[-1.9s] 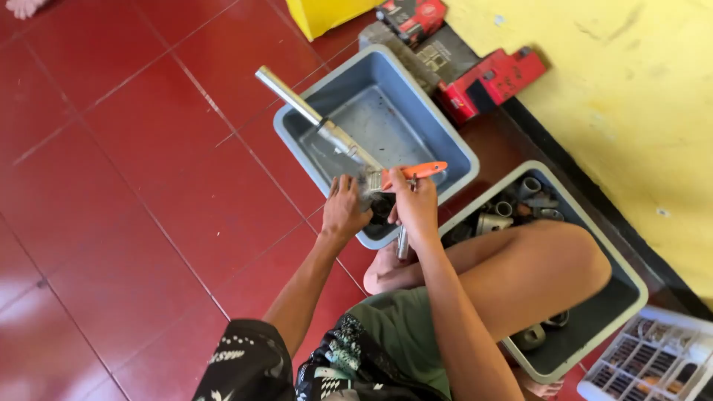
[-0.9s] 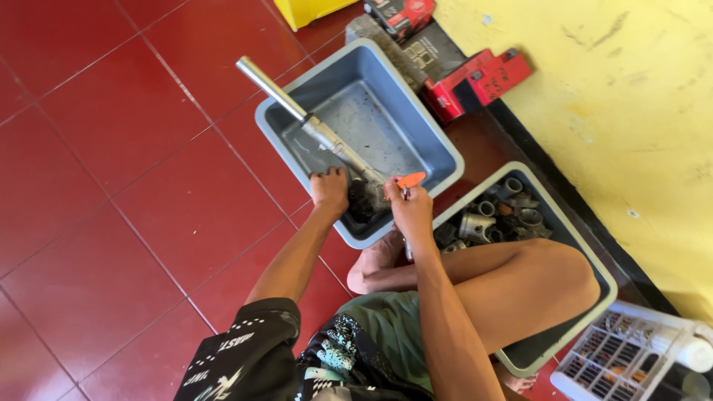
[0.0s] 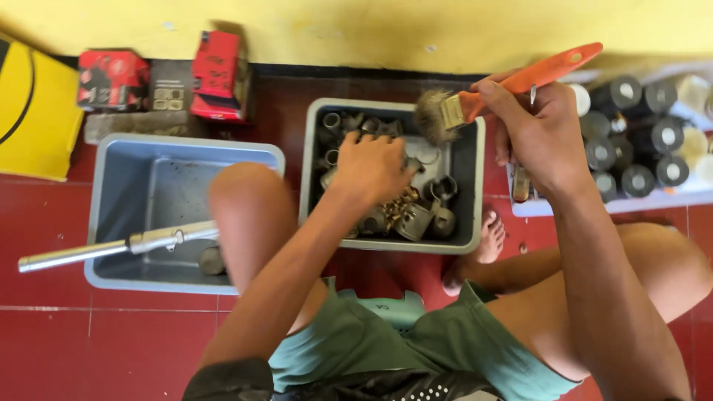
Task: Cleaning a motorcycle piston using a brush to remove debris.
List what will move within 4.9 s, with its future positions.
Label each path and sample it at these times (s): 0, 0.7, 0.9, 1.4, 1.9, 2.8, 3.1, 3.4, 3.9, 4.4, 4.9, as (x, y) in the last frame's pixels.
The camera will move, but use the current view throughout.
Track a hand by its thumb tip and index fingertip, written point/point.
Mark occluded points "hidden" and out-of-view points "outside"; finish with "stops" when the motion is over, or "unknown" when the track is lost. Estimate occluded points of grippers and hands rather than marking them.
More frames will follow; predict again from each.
orange-handled paintbrush: (504, 89) (531, 109) (527, 113) (550, 97) (523, 132) (506, 158) (557, 129) (551, 143) (556, 136) (561, 130) (521, 154)
silver motorcycle piston: hidden hidden (359, 159) (408, 116) (399, 132) (405, 132) (401, 149) (387, 148) (390, 143) (394, 145) (398, 141)
small flat metal tool: (520, 182) (516, 183) (515, 183) (512, 184) hidden hidden (514, 197) (509, 199) (509, 201) (513, 200) hidden
left hand: (410, 168)/(391, 155) (352, 192)/(338, 168) (362, 179)/(352, 138) (399, 131)/(412, 102) (394, 131)/(410, 116) (381, 123)/(428, 114) (380, 128)/(427, 120) (365, 123)/(411, 123) (370, 115)/(413, 119) (375, 121)/(417, 123) (403, 128)/(417, 115)
right hand: (490, 88)/(478, 95) (511, 112)/(500, 114) (507, 115)/(496, 121) (557, 88)/(527, 96) (503, 138)/(492, 123) (485, 167)/(475, 153) (545, 127)/(533, 118) (545, 142)/(530, 138) (541, 137)/(532, 123) (551, 124)/(535, 119) (492, 158)/(504, 138)

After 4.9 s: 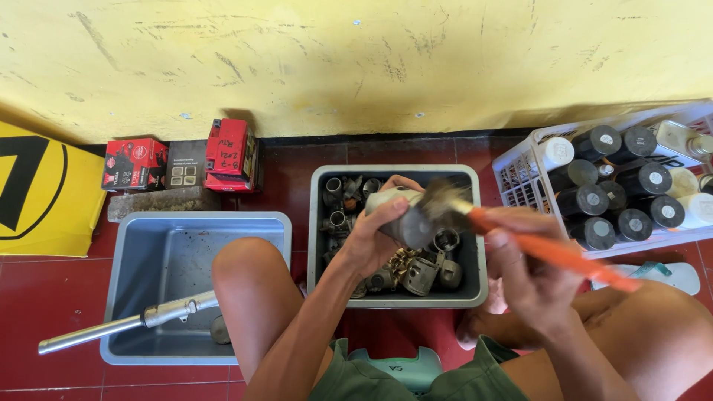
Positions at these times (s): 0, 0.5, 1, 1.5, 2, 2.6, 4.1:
orange-handled paintbrush: (518, 236) (475, 273) (531, 239) (493, 237) (477, 254) (544, 226) (539, 231)
silver motorcycle piston: (401, 217) (394, 208) (400, 230) (387, 188) (398, 186) (399, 185) (405, 195)
left hand: (405, 207)/(417, 191) (401, 201)/(405, 184) (394, 221)/(416, 202) (366, 187)/(382, 164) (379, 191)/(397, 171) (379, 192)/(404, 159) (414, 217)/(360, 144)
right hand: (492, 238)/(501, 220) (447, 267)/(452, 256) (506, 236)/(526, 216) (467, 242)/(474, 220) (447, 256)/(451, 233) (519, 226)/(529, 205) (509, 227)/(510, 211)

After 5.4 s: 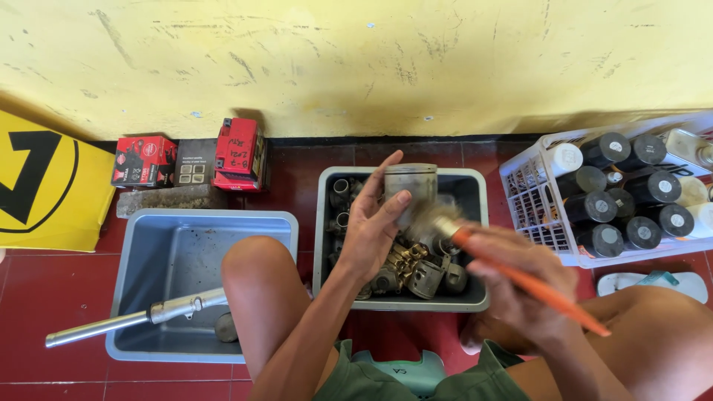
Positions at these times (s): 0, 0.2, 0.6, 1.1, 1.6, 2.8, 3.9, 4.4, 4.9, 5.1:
orange-handled paintbrush: (504, 265) (511, 246) (506, 239) (479, 259) (499, 258) (537, 219) (458, 222) (530, 181) (485, 203) (499, 204)
silver motorcycle piston: (410, 195) (418, 196) (413, 204) (392, 193) (390, 200) (416, 196) (421, 195) (406, 190) stops
left hand: (408, 199)/(399, 152) (418, 207)/(409, 154) (403, 205)/(403, 157) (399, 195)/(390, 148) (391, 205)/(400, 156) (394, 205)/(415, 175) (437, 225)/(415, 181) (420, 213)/(394, 168) (430, 219)/(407, 176) (423, 215)/(402, 177)
right hand: (469, 271)/(473, 255) (489, 254)/(488, 235) (480, 252)/(485, 231) (455, 260)/(463, 239) (472, 260)/(477, 238) (512, 217)/(515, 199) (436, 217)/(440, 199) (489, 175)/(489, 168) (456, 214)/(450, 191) (471, 216)/(472, 192)

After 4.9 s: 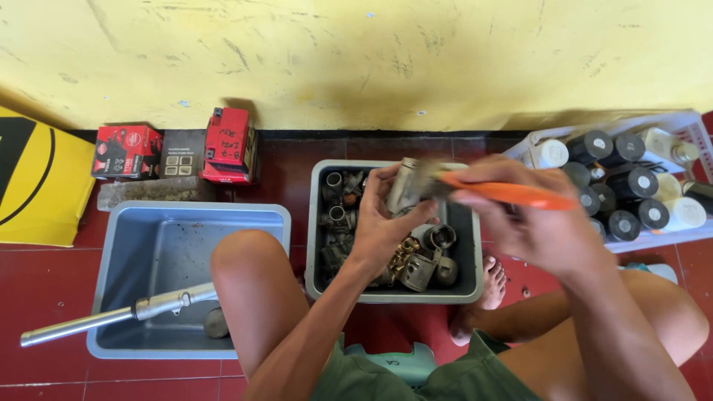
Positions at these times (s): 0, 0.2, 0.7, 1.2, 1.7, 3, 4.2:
orange-handled paintbrush: (490, 192) (502, 194) (510, 197) (534, 194) (546, 172) (513, 196) (532, 183)
silver motorcycle piston: (411, 187) (407, 186) (401, 180) (403, 178) (409, 182) (392, 187) (395, 190)
left hand: (431, 210)/(408, 168) (424, 206)/(403, 168) (419, 200)/(390, 159) (407, 199)/(388, 161) (411, 200)/(393, 168) (388, 183)/(389, 163) (392, 183)/(407, 172)
right hand: (461, 203)/(457, 180) (474, 206)/(476, 182) (473, 195)/(478, 175) (512, 190)/(514, 177) (538, 166)/(521, 163) (497, 194)/(488, 194) (515, 171)/(501, 170)

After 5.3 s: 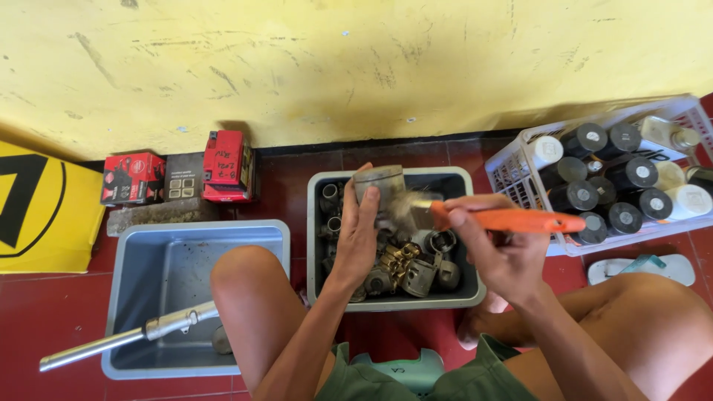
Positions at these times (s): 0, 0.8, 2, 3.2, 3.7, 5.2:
orange-handled paintbrush: (487, 218) (465, 220) (485, 220) (432, 276) (474, 240) (490, 218)
silver motorcycle piston: (380, 194) (375, 201) (379, 200) (368, 204) (364, 202) (360, 194)
left hand: (375, 183)/(374, 157) (355, 184)/(378, 164) (356, 188)/(389, 164) (339, 193)/(374, 158) (350, 195)/(368, 186) (390, 194)/(345, 151)
right hand: (456, 222)/(456, 220) (446, 223)/(437, 208) (455, 227)/(455, 228) (408, 273)/(407, 262) (442, 238)/(448, 221) (461, 213)/(467, 194)

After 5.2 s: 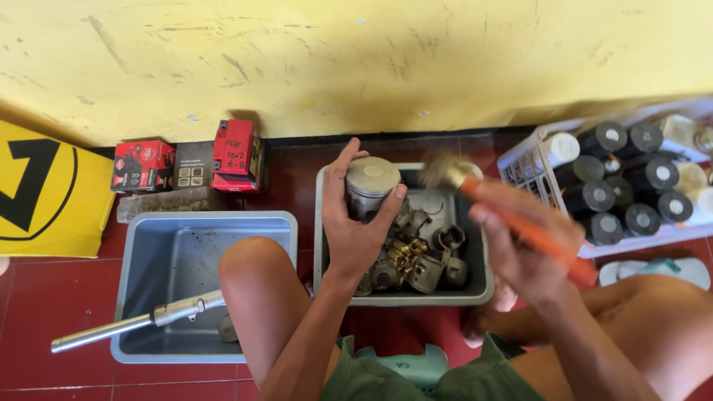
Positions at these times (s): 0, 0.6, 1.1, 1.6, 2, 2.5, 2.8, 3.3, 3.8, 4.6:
orange-handled paintbrush: (504, 217) (536, 188) (444, 231) (450, 196) (456, 219) (447, 227) (453, 224) (455, 235) (470, 238) (463, 232)
silver motorcycle piston: (371, 188) (360, 177) (380, 188) (386, 192) (386, 202) (375, 212) (384, 209) (393, 205) (402, 238) (393, 232)
left hand: (401, 190)/(357, 144) (313, 164)/(355, 160) (345, 170)/(376, 175) (361, 173)/(378, 157) (356, 179)/(385, 175) (354, 176)/(377, 177) (362, 173)/(390, 177) (362, 180)/(393, 178) (396, 199)/(414, 213) (375, 196)/(402, 210)
right hand: (473, 212)/(481, 193) (534, 177)/(506, 171) (426, 230)/(423, 216) (482, 212)/(470, 189) (479, 214)/(464, 212) (462, 219)/(446, 217) (460, 222)/(449, 209) (479, 234)/(469, 234) (476, 218)/(463, 236) (482, 210)/(463, 221)

